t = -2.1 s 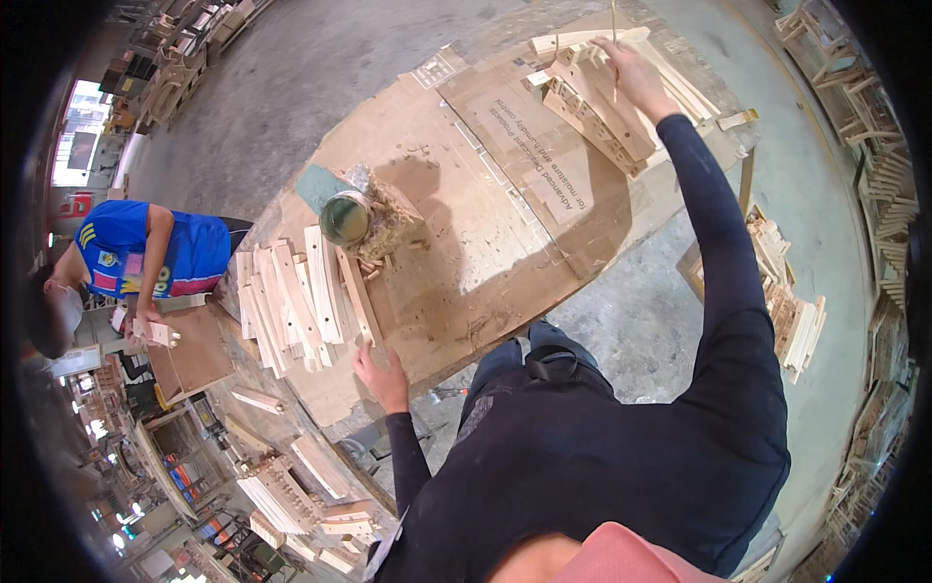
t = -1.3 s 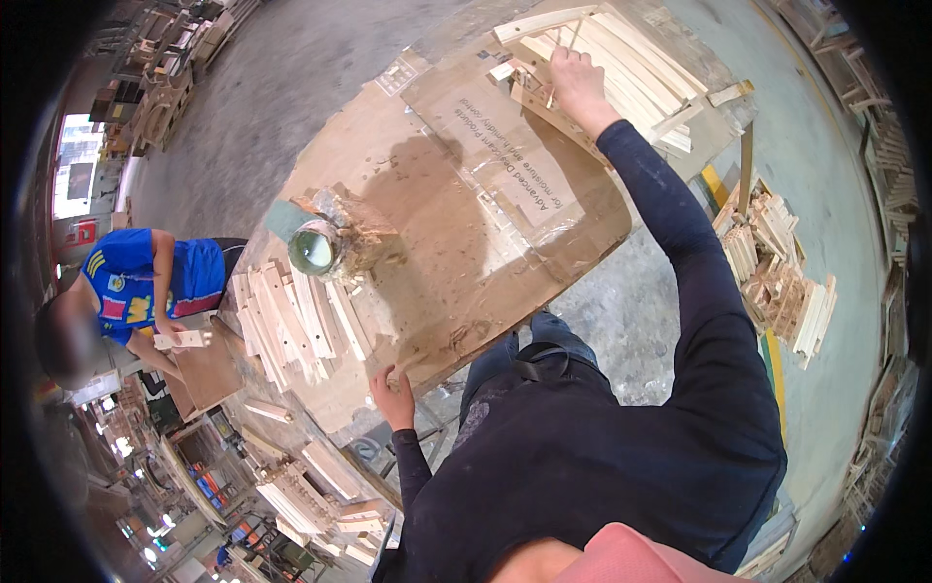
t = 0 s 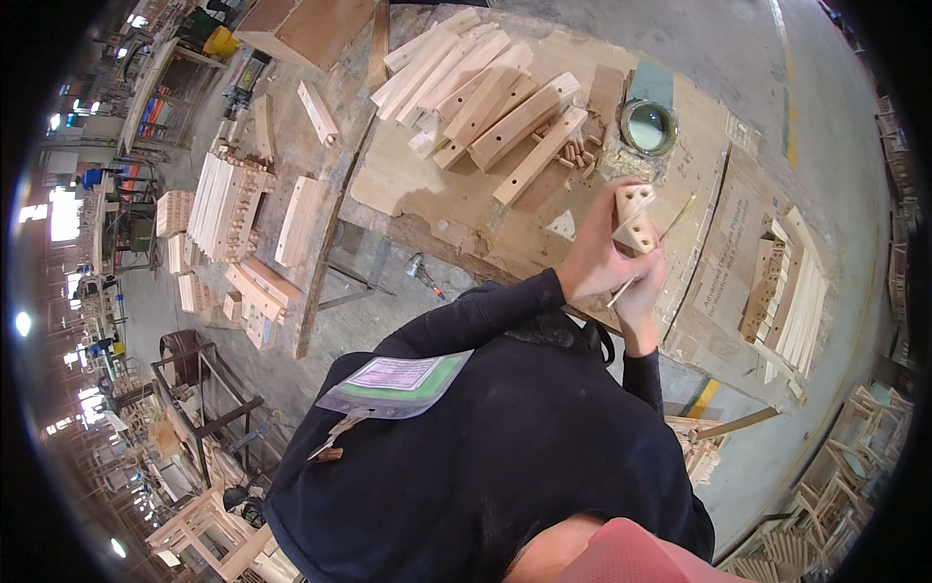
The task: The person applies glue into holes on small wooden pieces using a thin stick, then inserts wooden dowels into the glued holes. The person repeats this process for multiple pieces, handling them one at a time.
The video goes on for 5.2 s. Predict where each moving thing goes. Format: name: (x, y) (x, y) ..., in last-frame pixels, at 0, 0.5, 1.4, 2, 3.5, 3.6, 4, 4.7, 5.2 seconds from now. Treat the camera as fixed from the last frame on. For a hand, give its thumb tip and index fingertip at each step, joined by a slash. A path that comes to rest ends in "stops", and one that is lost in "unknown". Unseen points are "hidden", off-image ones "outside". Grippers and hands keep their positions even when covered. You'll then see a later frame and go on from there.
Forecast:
thin glue stick: (652, 249) (720, 220) (690, 176) (699, 166) (691, 214) (689, 208) (694, 214) (685, 218) (707, 206)
curved wooden piece with holes: (635, 236) (604, 239) (561, 232) (552, 219) (560, 236) stops
curved wooden piece with holes: (633, 203) (600, 207) (561, 198) (554, 184) (568, 196) (568, 194) (564, 190) stops
left hand: (656, 259)/(638, 185) (612, 248)/(594, 194) (566, 237)/(564, 188) (557, 230)/(553, 179) (572, 237)/(569, 192) (574, 237)/(569, 190) (571, 234)/(564, 186) (571, 233)/(564, 177) (569, 238)/(559, 187)
right hand: (616, 250)/(641, 216) (753, 237)/(724, 205) (668, 161)/(672, 163) (698, 161)/(694, 155) (660, 214)/(677, 203) (663, 206)/(678, 197) (666, 212)/(682, 202) (653, 217)/(670, 206) (685, 203)/(701, 193)

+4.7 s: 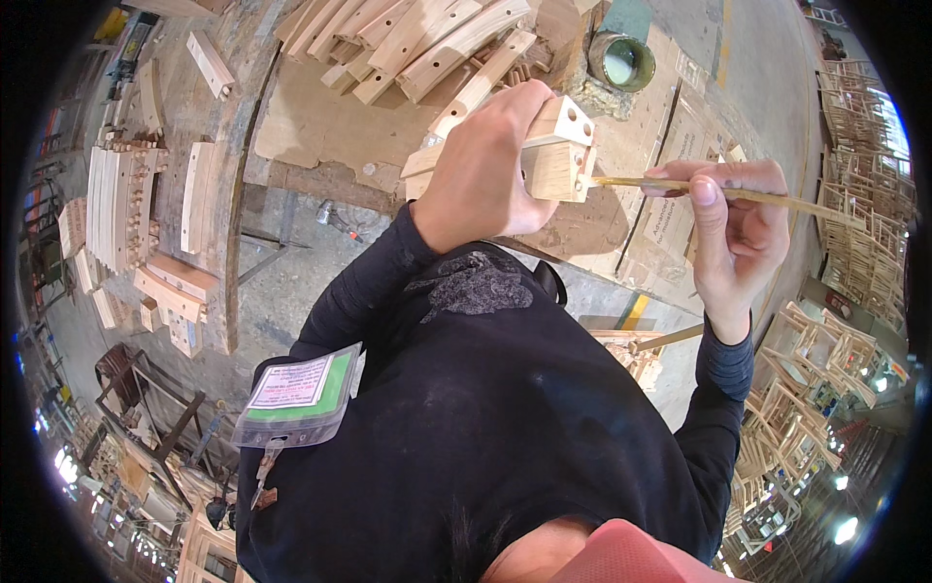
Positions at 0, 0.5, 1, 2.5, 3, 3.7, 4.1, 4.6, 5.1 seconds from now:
thin glue stick: (727, 192) (753, 187) (742, 164) (761, 171) (768, 162) (585, 142) (576, 130) (684, 112) (671, 113)
curved wooden piece with holes: (545, 172) (547, 176) (555, 188) (566, 192) (566, 188) (579, 205) (543, 181) (510, 147) (514, 153)
curved wooden piece with holes: (553, 124) (559, 125) (570, 137) (581, 144) (584, 141) (527, 174) (526, 143) (494, 124) (499, 123)
left hand: (556, 178)/(555, 115) (555, 184)/(551, 127) (564, 191)/(569, 123) (569, 203)/(582, 128) (574, 200)/(584, 124) (509, 141)/(523, 151) (538, 198)/(496, 113) (524, 158)/(501, 111) (521, 160)/(506, 107)
right hand: (693, 185)/(708, 175) (734, 180)/(744, 170) (715, 151)/(721, 146) (726, 144)/(729, 143) (738, 149)/(746, 137) (630, 172)/(598, 144) (601, 144)/(569, 117) (678, 100)/(672, 99) (645, 95)/(648, 100)

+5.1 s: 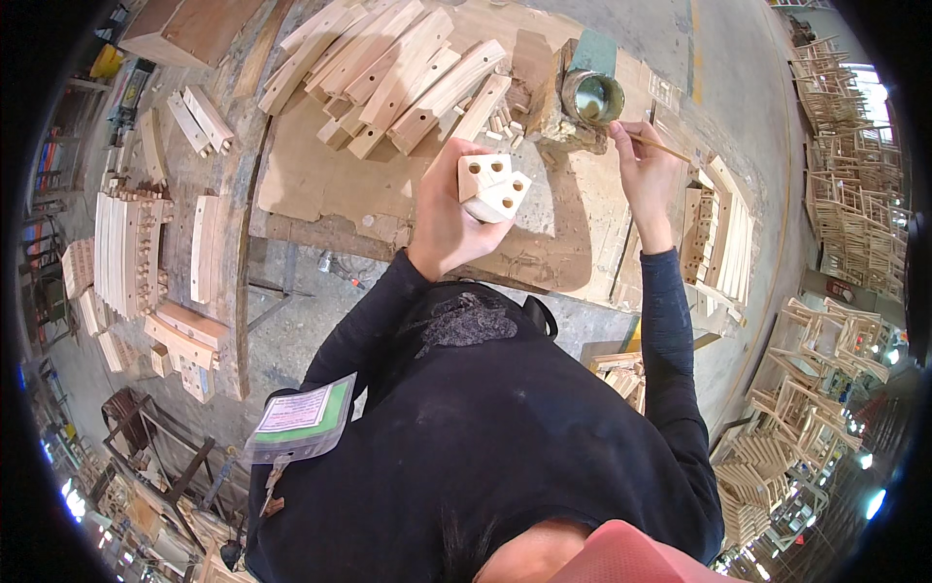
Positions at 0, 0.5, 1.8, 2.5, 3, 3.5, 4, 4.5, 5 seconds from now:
thin glue stick: (644, 140) (649, 132) (699, 199) (703, 219) (697, 218) (724, 216) (705, 197) (721, 212) (702, 197)
curved wooden piece with holes: (499, 200) (509, 201) (532, 214) (534, 214) (534, 218) (539, 223) (544, 232) (543, 230) (548, 236)
curved wooden piece with holes: (484, 173) (503, 170) (535, 176) (535, 174) (536, 177) (540, 181) (546, 191) (547, 190) (552, 197)
left hand: (507, 205)/(488, 158) (524, 206)/(508, 162) (549, 208)/(539, 175) (557, 215)/(535, 172) (548, 211)/(537, 174) (552, 216)/(538, 179) (559, 228)/(547, 186) (558, 224)/(546, 184) (554, 237)/(552, 184)
right hand: (617, 126)/(621, 130) (648, 125)/(641, 123) (660, 195)/(674, 186) (664, 215)/(678, 203) (649, 213)/(663, 201) (693, 204)/(707, 201) (647, 187)/(657, 184) (668, 196)/(677, 195) (650, 185)/(661, 180)

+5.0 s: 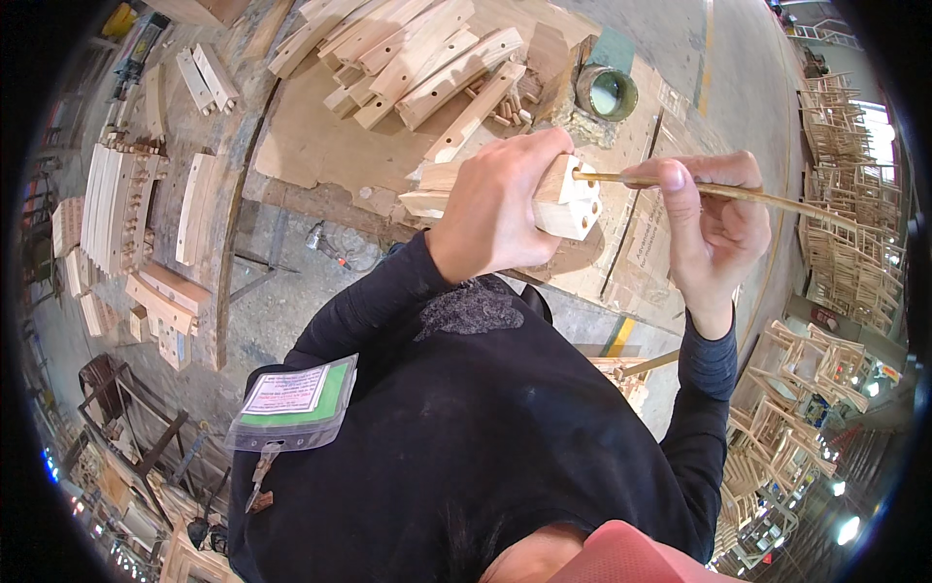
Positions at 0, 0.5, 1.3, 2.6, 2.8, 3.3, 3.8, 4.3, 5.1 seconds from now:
thin glue stick: (717, 188) (722, 195) (726, 185) (614, 145) (626, 150) stops
curved wooden piece with holes: (556, 216) (560, 214) (563, 209) (502, 188) (502, 194) (600, 246) (578, 222) (583, 233) (557, 270)
curved wooden piece with holes: (562, 179) (570, 175) (575, 165) (586, 166) (587, 193) (661, 228) (646, 220) stops
small wooden dowel: hidden hidden hidden hidden hidden hidden hidden (586, 199) (609, 215)
left hand: (562, 219)/(567, 163) (566, 218)/(570, 161) (565, 211)/(572, 156) (533, 204)/(510, 151) (521, 183)/(492, 148) (515, 148)/(518, 132) (499, 129)/(498, 124) (579, 202)/(588, 195) (542, 237)/(561, 233)
right hand: (668, 171)/(678, 168) (663, 180)/(675, 175) (678, 175)/(721, 168) (625, 146)/(603, 150) (604, 187)/(592, 177) (580, 265)/(600, 238) (570, 239)/(590, 213) (575, 252)/(592, 229) (569, 293)/(585, 275)

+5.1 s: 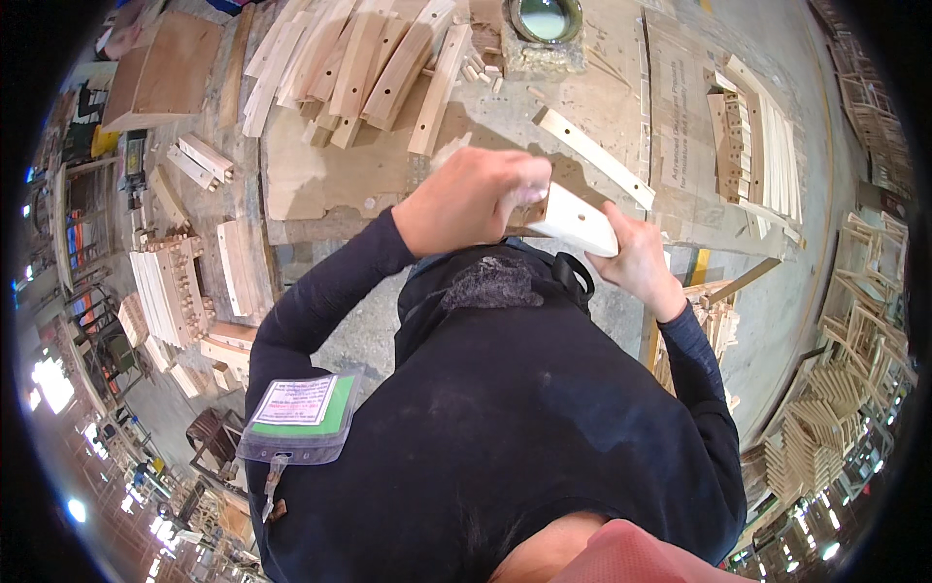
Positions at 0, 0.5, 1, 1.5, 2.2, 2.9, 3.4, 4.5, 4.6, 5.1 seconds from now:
curved wooden piece with holes: (572, 220) (635, 199) (620, 199) (611, 192) (660, 161) (700, 181) (702, 185) (684, 178) stops
small wooden dowel: (609, 144) (630, 147) (601, 157) (579, 153) (650, 112) hidden hidden hidden hidden hidden
small wooden dowel: hidden hidden (597, 177) (581, 177) (653, 118) hidden hidden hidden hidden hidden
small wooden dowel: hidden hidden hidden hidden hidden (659, 181) (656, 172) (635, 169) stops
left hand: (526, 195)/(545, 184) (498, 89)/(489, 80) (577, 180)/(599, 160) (535, 174)/(593, 158) (523, 112)/(537, 93) (645, 190)/(649, 179) (643, 183)/(648, 175) (475, 81)/(482, 68) (469, 78)/(477, 66) (467, 80)/(471, 75)
right hand: (593, 241)/(604, 217) (621, 228)/(642, 195) (619, 223)/(636, 190) (622, 225)/(635, 197) (647, 189)/(665, 179) (746, 159)/(739, 174) (770, 170)/(762, 181) (722, 157)/(716, 173) (721, 155)/(715, 172) (719, 161)/(712, 180)

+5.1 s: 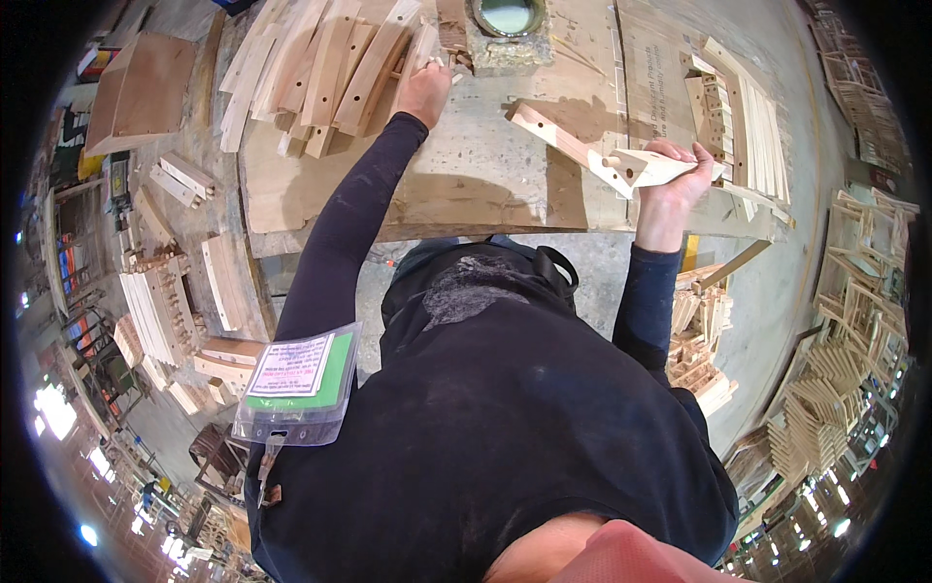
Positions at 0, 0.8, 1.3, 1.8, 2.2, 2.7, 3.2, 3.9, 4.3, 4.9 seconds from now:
curved wooden piece with holes: (657, 168) (648, 161) (637, 154) (636, 157) (633, 158) (631, 159) (622, 157) (646, 134) (654, 158) (654, 158)
curved wooden piece with holes: (572, 149) (572, 149) (572, 149) (572, 149) (572, 149) (572, 149) (572, 149) (572, 149) (532, 135) (507, 163)
small wooden dowel: (607, 160) (589, 156) (587, 150) (580, 153) hidden hidden hidden (634, 92) stops
small wooden dowel: hidden hidden hidden hidden (572, 173) (558, 184) (610, 125) (638, 93) stops
left hand: (437, 82)/(440, 77) (497, 143)/(496, 128) (557, 179)/(575, 149) (555, 174)/(575, 134) (561, 189)/(577, 153) (551, 185)/(565, 168) (561, 181)/(573, 166) (444, 73)/(448, 53) (456, 82)/(450, 73) (473, 121)/(475, 117)
right hand: (697, 144)/(691, 164) (681, 131)/(675, 153) (667, 119)/(662, 143) (663, 123)/(658, 145) (660, 123)/(654, 144) (663, 127)/(655, 146) (656, 125)/(652, 144) (637, 148)/(663, 128) (547, 158)/(558, 130) (555, 191)/(563, 164)

